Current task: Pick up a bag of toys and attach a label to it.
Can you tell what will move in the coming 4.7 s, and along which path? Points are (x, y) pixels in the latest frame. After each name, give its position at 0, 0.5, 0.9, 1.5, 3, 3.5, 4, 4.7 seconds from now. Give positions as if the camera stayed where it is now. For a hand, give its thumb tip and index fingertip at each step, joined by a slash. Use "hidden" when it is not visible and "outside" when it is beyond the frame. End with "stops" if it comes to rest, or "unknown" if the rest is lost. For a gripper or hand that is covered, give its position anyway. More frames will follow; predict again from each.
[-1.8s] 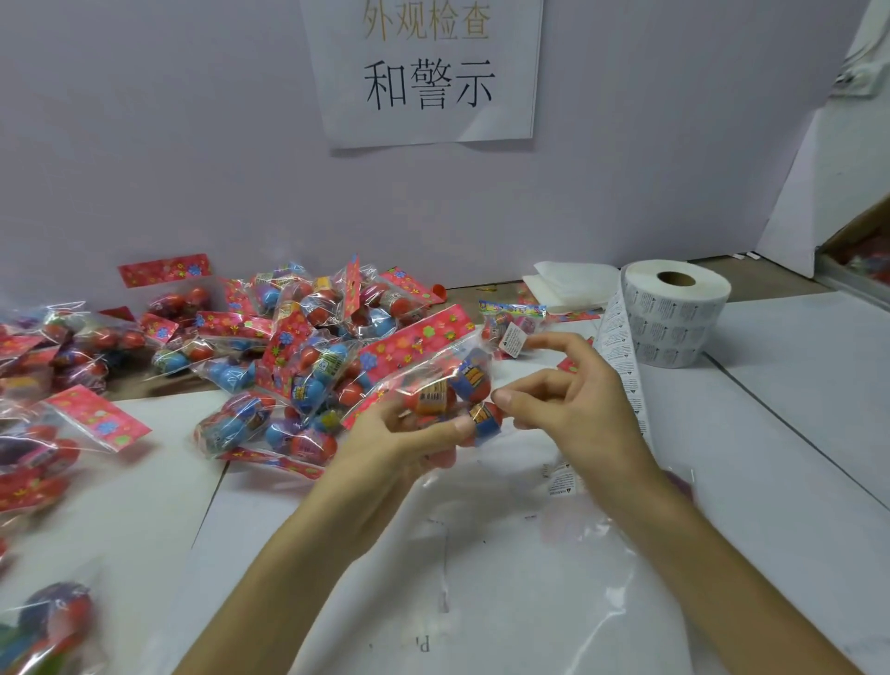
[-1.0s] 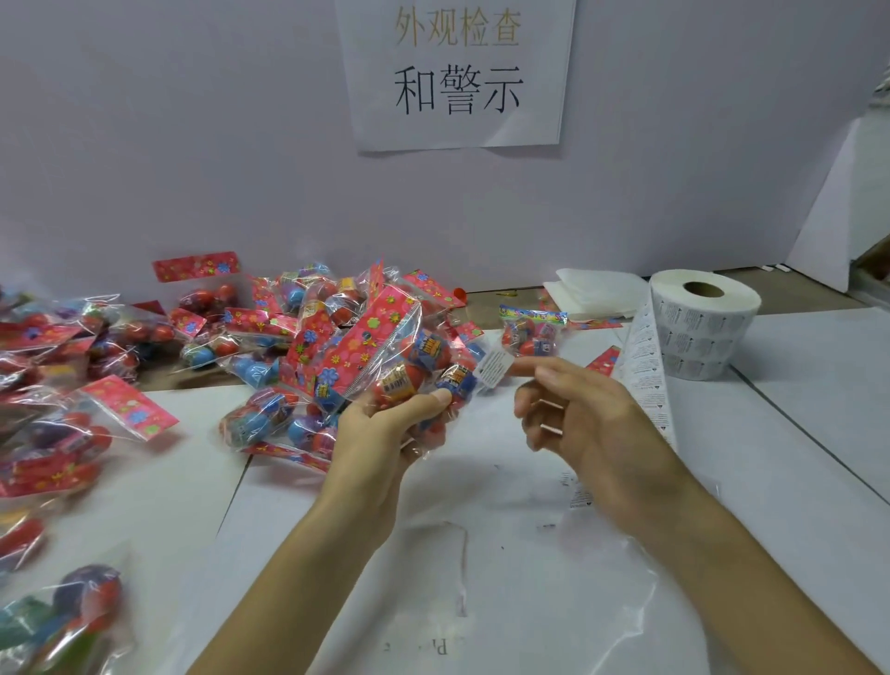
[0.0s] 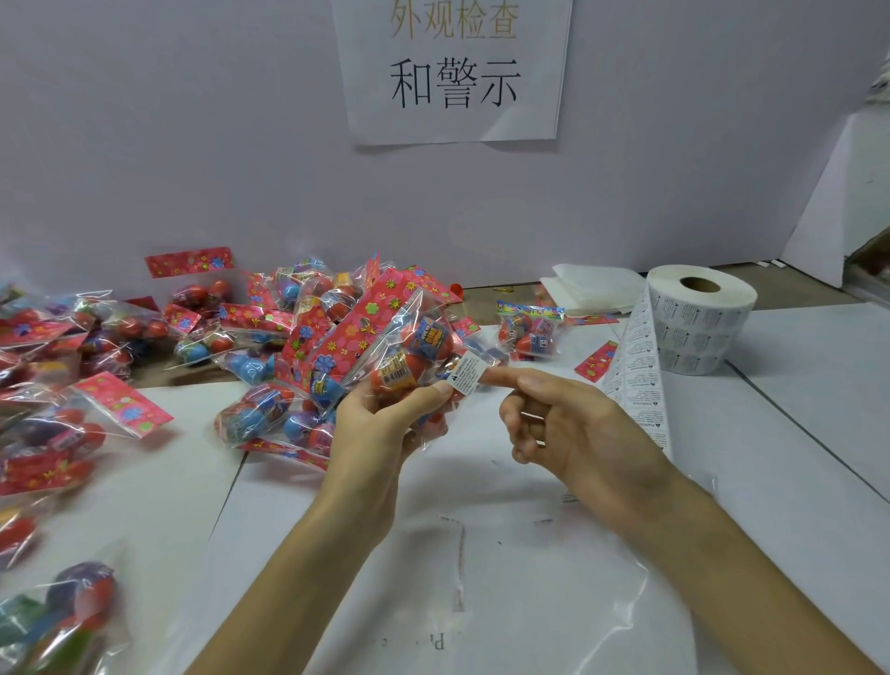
clear toy bag with red header, orange and blue toys: (394, 347) (394, 343) (386, 345) (440, 362) (449, 369) stops
small white printed label: (467, 372) (465, 364) (458, 369) (506, 399) (492, 407) (490, 411) (486, 420) (487, 419)
left hand: (447, 385)/(435, 367) (453, 383)/(439, 354) (442, 378)/(436, 363) (503, 407)/(477, 385) (489, 437)/(467, 384) (475, 398)/(471, 388) (474, 405)/(464, 396) (476, 398)/(467, 383)
right hand: (518, 380)/(474, 380) (513, 386)/(471, 370) (515, 392)/(466, 382) (487, 400)/(493, 375) (490, 410)/(494, 385) (496, 406)/(492, 381) (474, 413)/(471, 402) (497, 399)/(481, 405)

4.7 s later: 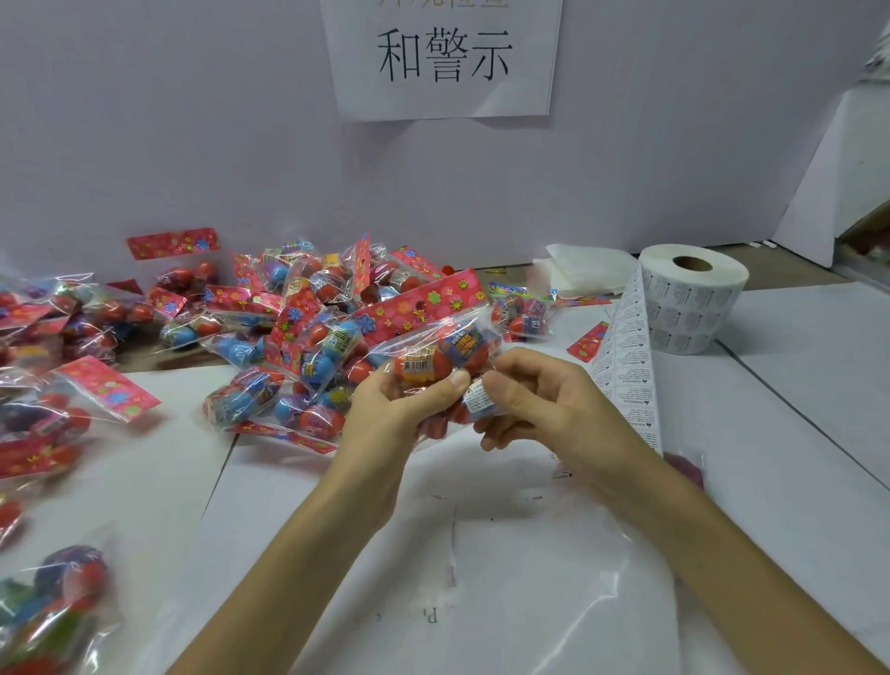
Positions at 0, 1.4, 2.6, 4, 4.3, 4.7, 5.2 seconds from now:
clear toy bag with red header, orange and blue toys: (434, 348) (444, 342) (516, 360) hidden hidden hidden hidden
small white printed label: (478, 398) (488, 385) (491, 417) hidden hidden hidden hidden
clear toy bag with red header, purple, green and blue toys: (402, 271) (402, 271) (402, 271) (402, 271) (402, 271) (402, 271) (382, 284)
left hand: (468, 376)/(459, 363) (496, 392)/(464, 354) (475, 383)/(467, 368) unknown
right hand: (489, 378)/(473, 384) (487, 374)/(481, 374) (531, 348)/(534, 340) unknown

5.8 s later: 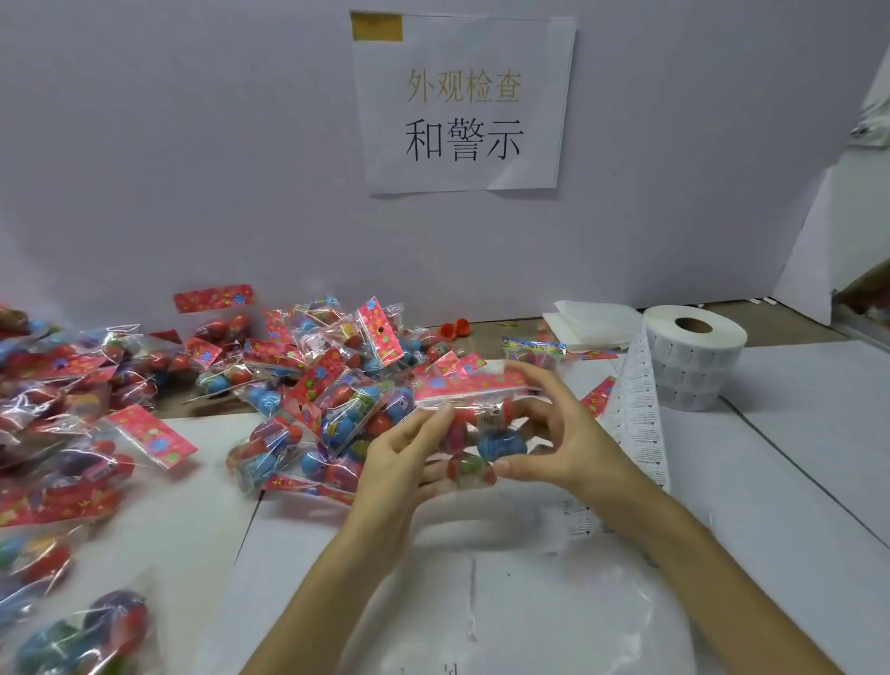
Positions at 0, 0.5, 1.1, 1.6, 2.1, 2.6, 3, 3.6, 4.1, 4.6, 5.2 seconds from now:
clear toy bag with red header, purple, green and blue toys: (476, 425) (479, 438) (472, 431) (497, 436) (503, 448) (510, 460) (512, 476) (512, 496) (513, 500) (550, 466) (496, 485)
long white label backing strip: (633, 438) (633, 438) (633, 438) (633, 438) (633, 438) (633, 438) (633, 438) (633, 438) (633, 438) (633, 438) (619, 480)
left hand: (453, 410)/(467, 412) (461, 424)/(468, 432) (491, 482)/(474, 430) (504, 478)/(495, 439) (483, 449)/(479, 430) (486, 443)/(487, 437) (473, 448)/(481, 454) (477, 444)/(484, 455) (471, 432)/(484, 449) (514, 446)/(487, 414) (446, 436)/(447, 427)
right hand: (489, 470)/(499, 364) (489, 431)/(488, 429) (485, 459)/(487, 425) (499, 457)/(502, 427) (488, 449)/(497, 407) (493, 459)/(499, 410) (497, 436)/(496, 422) (490, 443)/(491, 427) (495, 455)/(497, 449) (518, 414)/(513, 408) (621, 396)/(661, 355)

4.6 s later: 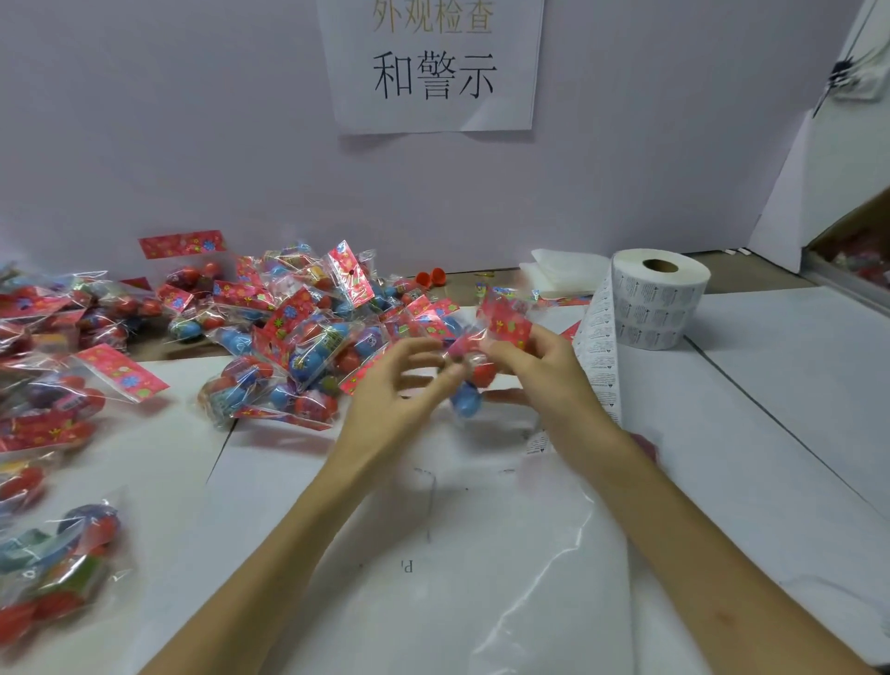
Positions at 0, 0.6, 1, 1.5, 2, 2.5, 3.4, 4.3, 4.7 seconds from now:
clear toy bag with red header, purple, green and blue toys: (480, 355) (431, 374) (435, 385) stops
small white printed label: hidden hidden hidden hidden hidden hidden (497, 341) (558, 300) (503, 316)
long white label backing strip: (598, 376) (580, 413) (533, 391) (505, 375) (465, 375) (466, 377) (475, 371) (509, 372) (550, 414)
left hand: (471, 369)/(448, 345) (412, 369)/(413, 361) (413, 362)/(397, 318) (495, 424)/(478, 367) (461, 412)/(460, 346) (462, 413)/(464, 343) (462, 414)/(461, 346) (480, 423)/(495, 370) (496, 414)/(534, 432)
right hand: (478, 343)/(474, 339) (580, 328)/(620, 287) (531, 344)/(523, 332) (515, 340)/(532, 309) (461, 375)/(490, 362) (468, 371)/(491, 362) (511, 326)/(510, 331) (571, 282)/(573, 296) (514, 319)/(518, 296)

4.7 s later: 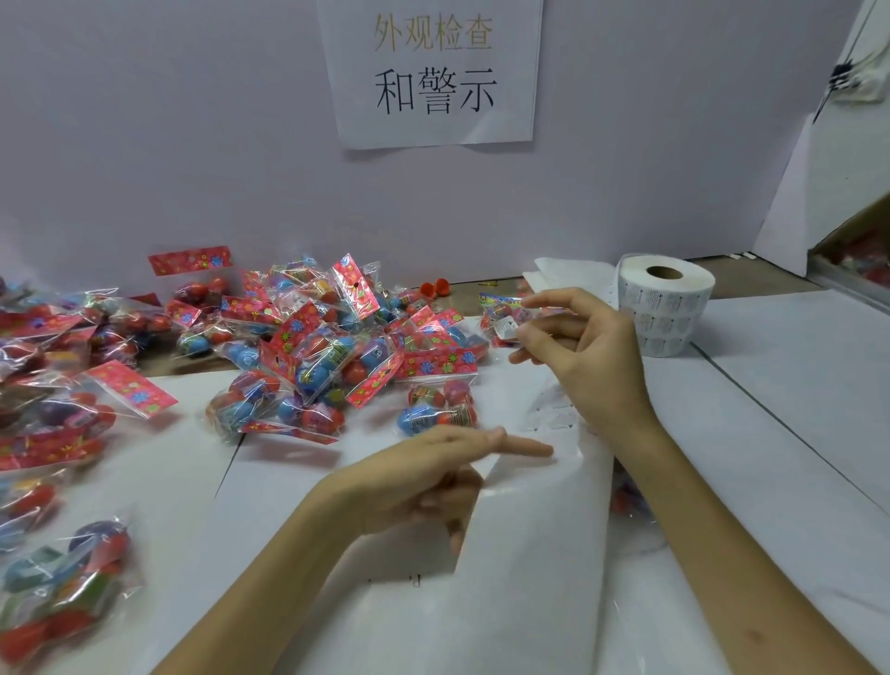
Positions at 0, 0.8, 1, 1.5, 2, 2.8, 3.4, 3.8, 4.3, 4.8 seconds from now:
clear toy bag with red header, purple, green and blue toys: (438, 394) (438, 394) (438, 394) (438, 394) (438, 394) (438, 394) (438, 336) (400, 358) (374, 352) (372, 348)
small white printed label: (508, 327) (463, 367) (468, 360) (471, 381) (470, 363) (482, 348) (501, 306) (463, 306) (440, 339) (423, 352)
long white label backing strip: (556, 425) (587, 393) stops
left hand: (502, 425)/(541, 443) (452, 372)/(467, 377) (449, 366)/(467, 363) (474, 388)/(478, 397) (463, 381)/(468, 361) (419, 387)/(402, 366) (436, 378)/(391, 327) (429, 360)/(424, 350) (402, 348)/(407, 345) (400, 345)/(408, 343)
right hand: (518, 329)/(522, 307) (465, 381)/(464, 356) (476, 358)/(483, 365) (472, 371)/(476, 371) (476, 361)/(482, 363) (477, 387)/(481, 348) (488, 353)/(501, 317) (464, 374)/(468, 318) (472, 357)/(445, 347) (462, 370)/(427, 361)

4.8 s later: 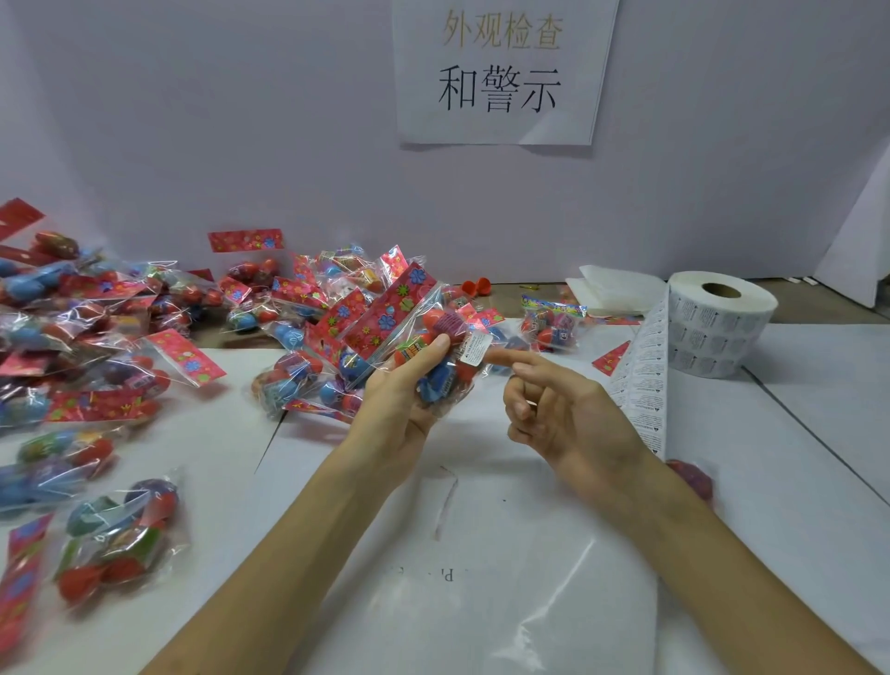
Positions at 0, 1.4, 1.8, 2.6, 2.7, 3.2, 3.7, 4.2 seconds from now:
clear toy bag with red header, purple, green and blue toys: (424, 340) (415, 340) (443, 344) (462, 354) (467, 355) (473, 349) (470, 347) (478, 353)
small white printed label: (474, 348) (468, 350) (498, 365) (510, 391) (513, 391) (499, 383) (502, 383) (510, 390)
left hand: (448, 339)/(455, 338) (458, 358)/(453, 348) (482, 373)/(473, 354) (498, 387)/(493, 361) (499, 388)/(497, 367) (505, 391)/(486, 356) (499, 397)/(483, 356) (500, 388)/(487, 360)
right hand: (512, 370)/(477, 357) (509, 381)/(478, 354) (493, 372)/(513, 337) (508, 367)/(515, 376) (513, 366)/(517, 380) (506, 364)/(516, 371) (510, 365)/(514, 368) (513, 369)/(520, 383)

